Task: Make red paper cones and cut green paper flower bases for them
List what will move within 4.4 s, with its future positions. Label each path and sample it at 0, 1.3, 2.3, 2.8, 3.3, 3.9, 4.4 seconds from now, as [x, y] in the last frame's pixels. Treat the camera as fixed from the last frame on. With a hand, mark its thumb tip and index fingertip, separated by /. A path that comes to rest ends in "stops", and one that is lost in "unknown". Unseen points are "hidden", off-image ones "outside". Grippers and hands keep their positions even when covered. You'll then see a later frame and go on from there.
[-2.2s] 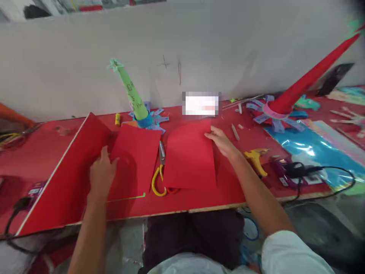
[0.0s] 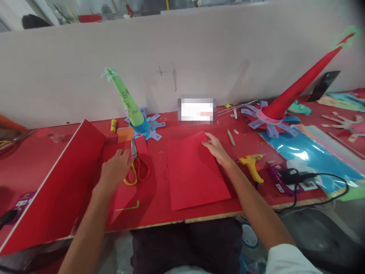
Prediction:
red paper sheet for cone: [195, 172] [188, 170] [187, 174] [188, 184] [179, 181] [183, 186] [177, 187]
scissors with yellow and red handles: [135, 162] [134, 149] stops
left hand: [133, 157]/[131, 155] [165, 143]/[169, 146] [178, 138]/[174, 141] [182, 136]/[176, 140] [184, 141]/[184, 134] [185, 141]/[190, 131] [190, 138]/[190, 132]

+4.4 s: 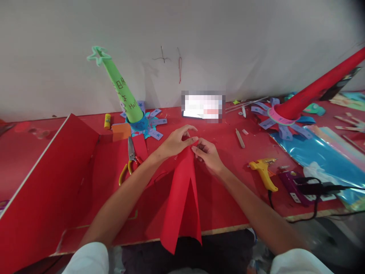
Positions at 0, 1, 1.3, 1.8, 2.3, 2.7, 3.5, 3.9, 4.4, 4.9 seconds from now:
red paper sheet for cone: [182, 196] [193, 194] [195, 193] [202, 190] [201, 204] [200, 187] [207, 188] [213, 190] [222, 195] [212, 186]
left hand: [198, 139]/[197, 132] [190, 142]/[194, 130] [189, 139]/[193, 128] [190, 138]/[194, 119] [196, 143]/[200, 126] [188, 135]/[191, 125] [193, 140]/[194, 125] [192, 138]/[194, 125] [196, 140]/[197, 127] [192, 139]/[194, 128]
right hand: [190, 146]/[196, 150] [196, 143]/[202, 149] [197, 142]/[203, 148] [195, 142]/[198, 148] [186, 153]/[184, 154] [193, 145]/[182, 144] [199, 139]/[202, 144] [197, 140]/[199, 144] [191, 155]/[189, 159] unknown

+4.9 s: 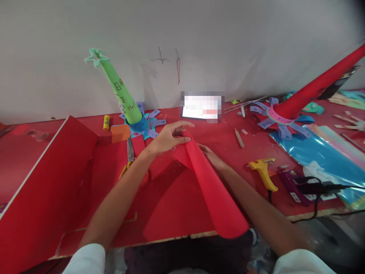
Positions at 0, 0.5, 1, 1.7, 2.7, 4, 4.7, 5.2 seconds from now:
red paper sheet for cone: [211, 186] [211, 176] [210, 178] [214, 182] [205, 196] [208, 187] [212, 192] [213, 187]
left hand: [191, 140]/[193, 129] [175, 138]/[186, 130] [183, 139]/[185, 131] [190, 142]/[188, 135] [194, 144]/[194, 130] [191, 139]/[190, 131] [196, 140]/[194, 133] [195, 140]/[193, 131]

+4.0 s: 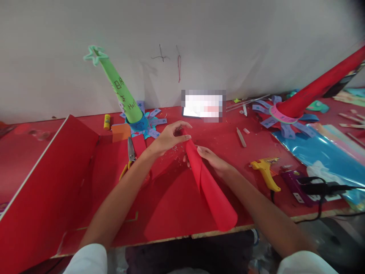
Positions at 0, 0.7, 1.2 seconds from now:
right hand: [195, 147]/[186, 153] [198, 139]/[188, 157] [196, 144]/[200, 148]

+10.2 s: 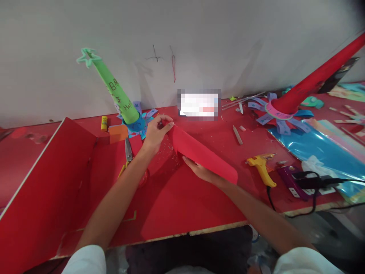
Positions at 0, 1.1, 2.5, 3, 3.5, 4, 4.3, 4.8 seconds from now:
red paper sheet for cone: [202, 155] [190, 173] [199, 189] [201, 188] [207, 185] [201, 191] [202, 187] [197, 175]
left hand: [174, 123]/[170, 121] [178, 129]/[173, 124] [191, 139]/[189, 131] [185, 132]/[185, 131] [186, 132]/[187, 130] [193, 135]/[198, 137] [197, 134]/[198, 134] [190, 127]/[186, 133]

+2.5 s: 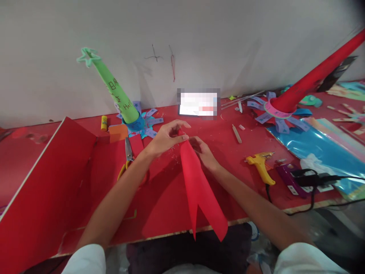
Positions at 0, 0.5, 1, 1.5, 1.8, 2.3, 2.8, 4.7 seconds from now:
red paper sheet for cone: [198, 186] [200, 186] [207, 182] [201, 188] [202, 185] [196, 174] [178, 156] [185, 158]
left hand: [190, 138]/[189, 129] [184, 131]/[185, 130] [185, 131]/[186, 129] [192, 133]/[198, 135] [196, 132]/[197, 133] [189, 126]/[185, 131] [153, 111]/[151, 119] [165, 112]/[162, 124]
right hand: [187, 145]/[187, 145] [183, 153]/[181, 154] [197, 144]/[190, 151] [196, 144]/[185, 158] [193, 140]/[189, 157] [185, 149]/[181, 146] [195, 136]/[191, 146] unknown

